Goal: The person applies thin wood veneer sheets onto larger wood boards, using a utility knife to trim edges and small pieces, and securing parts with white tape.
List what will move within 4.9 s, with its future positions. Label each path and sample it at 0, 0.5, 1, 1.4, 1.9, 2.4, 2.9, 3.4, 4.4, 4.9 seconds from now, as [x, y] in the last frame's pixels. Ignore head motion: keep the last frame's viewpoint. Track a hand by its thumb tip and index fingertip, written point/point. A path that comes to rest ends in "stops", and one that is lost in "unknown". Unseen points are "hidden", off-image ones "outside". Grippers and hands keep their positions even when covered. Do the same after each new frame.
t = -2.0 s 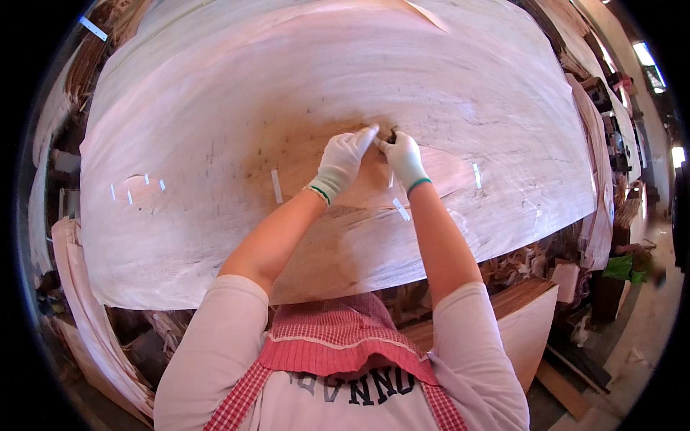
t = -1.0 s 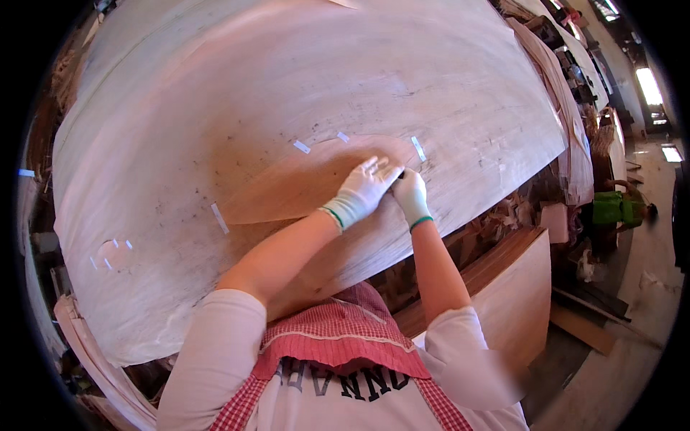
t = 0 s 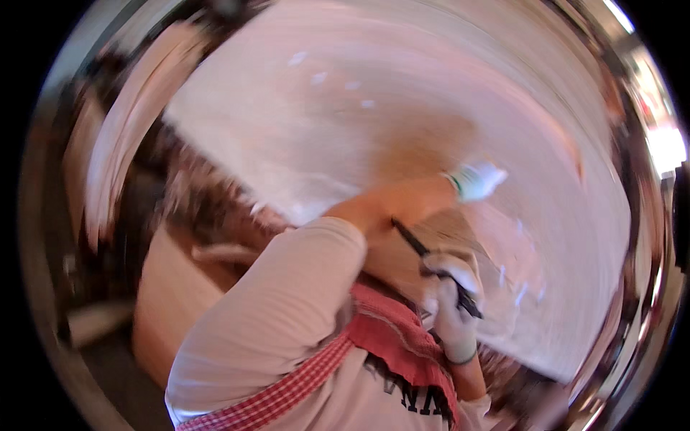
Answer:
black utility knife: [437, 267] [293, 314] [207, 229] [179, 174] [177, 86] [228, 88] [215, 87] [190, 41] [196, 29] [185, 30]
strip of white tape: hidden hidden hidden hidden hidden [181, 124] [181, 124] [181, 124] [203, 54] [185, 53]
left hand: [492, 179]/[494, 179] [339, 266]/[335, 257] [233, 245]/[237, 240] [169, 215]/[172, 212] [159, 146]/[163, 144] [174, 92]/[178, 92] [225, 27]/[232, 28] [256, 6]/[263, 9] [280, 6]/[285, 11] [275, 8]/[279, 13]
right hand: [441, 272]/[436, 258] [296, 312]/[289, 308] [206, 219]/[207, 226] [175, 166]/[176, 173] [174, 85]/[175, 90] [224, 86]/[231, 91] [217, 79]/[220, 87] [195, 36]/[199, 37] [196, 22]/[198, 31] [183, 26]/[178, 32]

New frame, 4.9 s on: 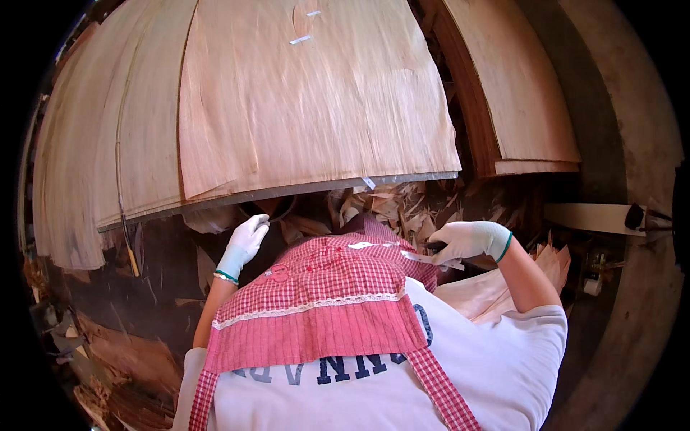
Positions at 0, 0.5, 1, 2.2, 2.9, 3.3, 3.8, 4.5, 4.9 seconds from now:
black utility knife: [436, 247] [432, 127] [382, 137] [368, 165] [296, 153] [264, 145] [141, 125] [411, 92] [399, 144]
large patched veneer sheet: [307, 32] [307, 32] [307, 32] [307, 32] [307, 32] [280, 22] [259, 1] [286, 2] [309, 0]
long bamboo stick: [122, 108] [122, 108] [122, 108] [122, 108] [200, 89] [267, 60] [258, 44] [256, 205] [258, 205]
strip of white tape: [431, 260] [406, 136] [369, 148] hidden [374, 149] stops
left hand: [265, 228]/[267, 219] [280, 222]/[280, 213] [365, 169]/[362, 143] [146, 240]/[122, 242] [240, 219]/[240, 225] [290, 229]/[287, 235] [275, 246]/[277, 253] [276, 245]/[285, 250] [271, 227]/[279, 232]
right hand: [436, 263]/[448, 260] [420, 142]/[427, 147] [376, 149]/[385, 151] [356, 156]/[353, 165] [276, 148]/[278, 156] [257, 155]/[266, 155] [138, 137]/[147, 131] [395, 91]/[395, 96] [387, 148]/[388, 149]

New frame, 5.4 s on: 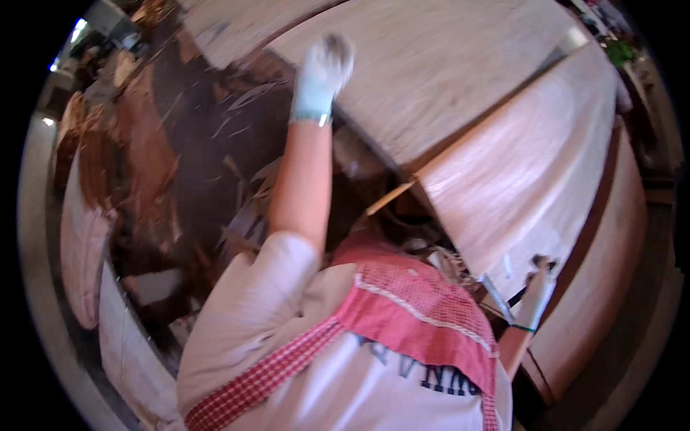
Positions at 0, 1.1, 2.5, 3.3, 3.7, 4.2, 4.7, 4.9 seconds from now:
black utility knife: [530, 282] [487, 256] [556, 316] [593, 405] [591, 394] [581, 402] stops
large patched veneer sheet: [528, 162] [528, 162] [596, 233] [624, 270] [618, 278] [611, 318] [607, 321] [605, 321]
long bamboo stick: [390, 198] [394, 191] [592, 282] outside [555, 418] stops
left hand: [324, 50]/[333, 48] [382, 212]/[381, 210] [487, 361]/[490, 354] [498, 292]/[500, 296] [518, 278]/[516, 276] [543, 313]/[541, 308] [550, 331]/[548, 326] [550, 338]/[548, 334]
right hand: [544, 258]/[534, 258] [503, 230]/[486, 236] [560, 303]/[551, 306] [596, 397]/[592, 396] [590, 392]/[586, 394] [582, 398]/[580, 398] stops

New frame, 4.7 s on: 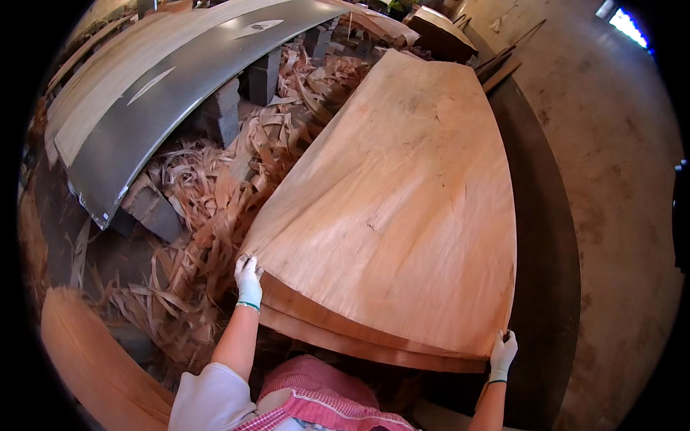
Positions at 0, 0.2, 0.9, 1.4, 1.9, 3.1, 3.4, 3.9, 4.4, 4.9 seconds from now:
black utility knife: [506, 336] [504, 338] [506, 332] [506, 341] [501, 342] [496, 342] [491, 345] [480, 342] [476, 345] [463, 373]
large patched veneer sheet: [404, 189] [407, 196] [412, 224] [390, 247] [388, 247] [379, 251] [380, 257] [404, 286] [422, 297] [466, 280]
long bamboo stick: [482, 397] [485, 393] [493, 385] [498, 380] [493, 384] [486, 383] [482, 385] [470, 380] [465, 381] [466, 368]
left hand: [254, 257]/[249, 253] [265, 269]/[260, 264] [295, 302]/[294, 302] [300, 305]/[300, 306] [280, 289]/[280, 291] [273, 296]/[272, 299] [272, 298]/[273, 300] [271, 298]/[269, 301] [259, 299]/[257, 303] [374, 350]/[376, 336]
right hand: [501, 333]/[504, 333] [500, 334]/[504, 333] [503, 331]/[507, 330] [502, 339]/[507, 341] [497, 340]/[502, 343] [492, 342]/[498, 343] [487, 345]/[492, 343] [476, 342]/[481, 345] [472, 346]/[478, 349] [461, 369]/[466, 371]

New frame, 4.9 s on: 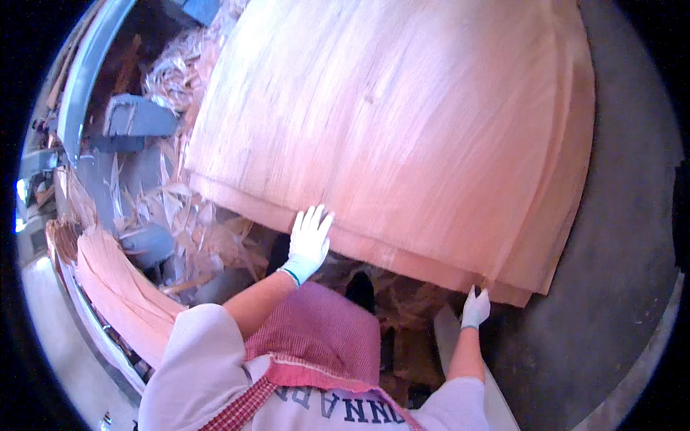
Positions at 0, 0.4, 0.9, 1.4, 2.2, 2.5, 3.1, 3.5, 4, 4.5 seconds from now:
black utility knife: [478, 291] [510, 326] [560, 320] [598, 272] [471, 278] [463, 295] [550, 276] [551, 286] [503, 263] [475, 291]
large patched veneer sheet: [388, 108] [558, 69] [562, 94] [513, 10] [513, 10] [513, 10] [533, 149] [542, 158] [426, 26] [426, 26]
long bamboo stick: [484, 284] [516, 314] [576, 283] [642, 112] [555, 124] [455, 110] [426, 97] [426, 89] [419, 95] [448, 53]
left hand: [324, 234]/[327, 212] [320, 229]/[328, 205] [321, 231]/[328, 207] [326, 234]/[332, 213] [364, 234]/[365, 218] [411, 208]/[408, 216] [380, 195]/[375, 198] [376, 193]/[370, 198] [377, 195]/[371, 198] [360, 177]/[359, 197]
right hand: [476, 285]/[484, 289] [510, 320]/[512, 327] [561, 314]/[564, 320] [598, 263]/[597, 273] [467, 268]/[466, 270] [465, 288]/[459, 285] [547, 272]/[551, 275] [551, 281]/[551, 284] [501, 266]/[512, 259] [470, 286]/[474, 285]

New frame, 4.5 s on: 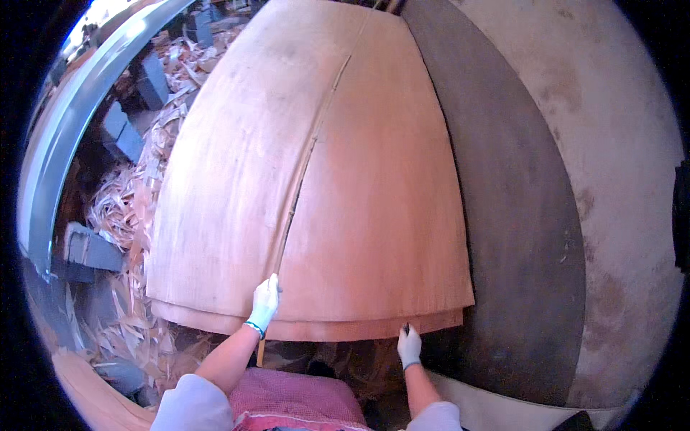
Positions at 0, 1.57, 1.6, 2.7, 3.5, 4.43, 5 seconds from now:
black utility knife: [406, 329] hidden hidden hidden [36, 253] hidden [34, 250]
long bamboo stick: [305, 167] [171, 238] [171, 237] [103, 234] [37, 261] hidden hidden
left hand: [273, 276]/[278, 291] [152, 372]/[151, 371] [152, 373]/[151, 372] [83, 377]/[83, 379] unknown
right hand: [400, 326]/[404, 325] [272, 393]/[286, 401] [271, 393]/[285, 401] [108, 308]/[111, 305] [33, 243]/[34, 245] unknown

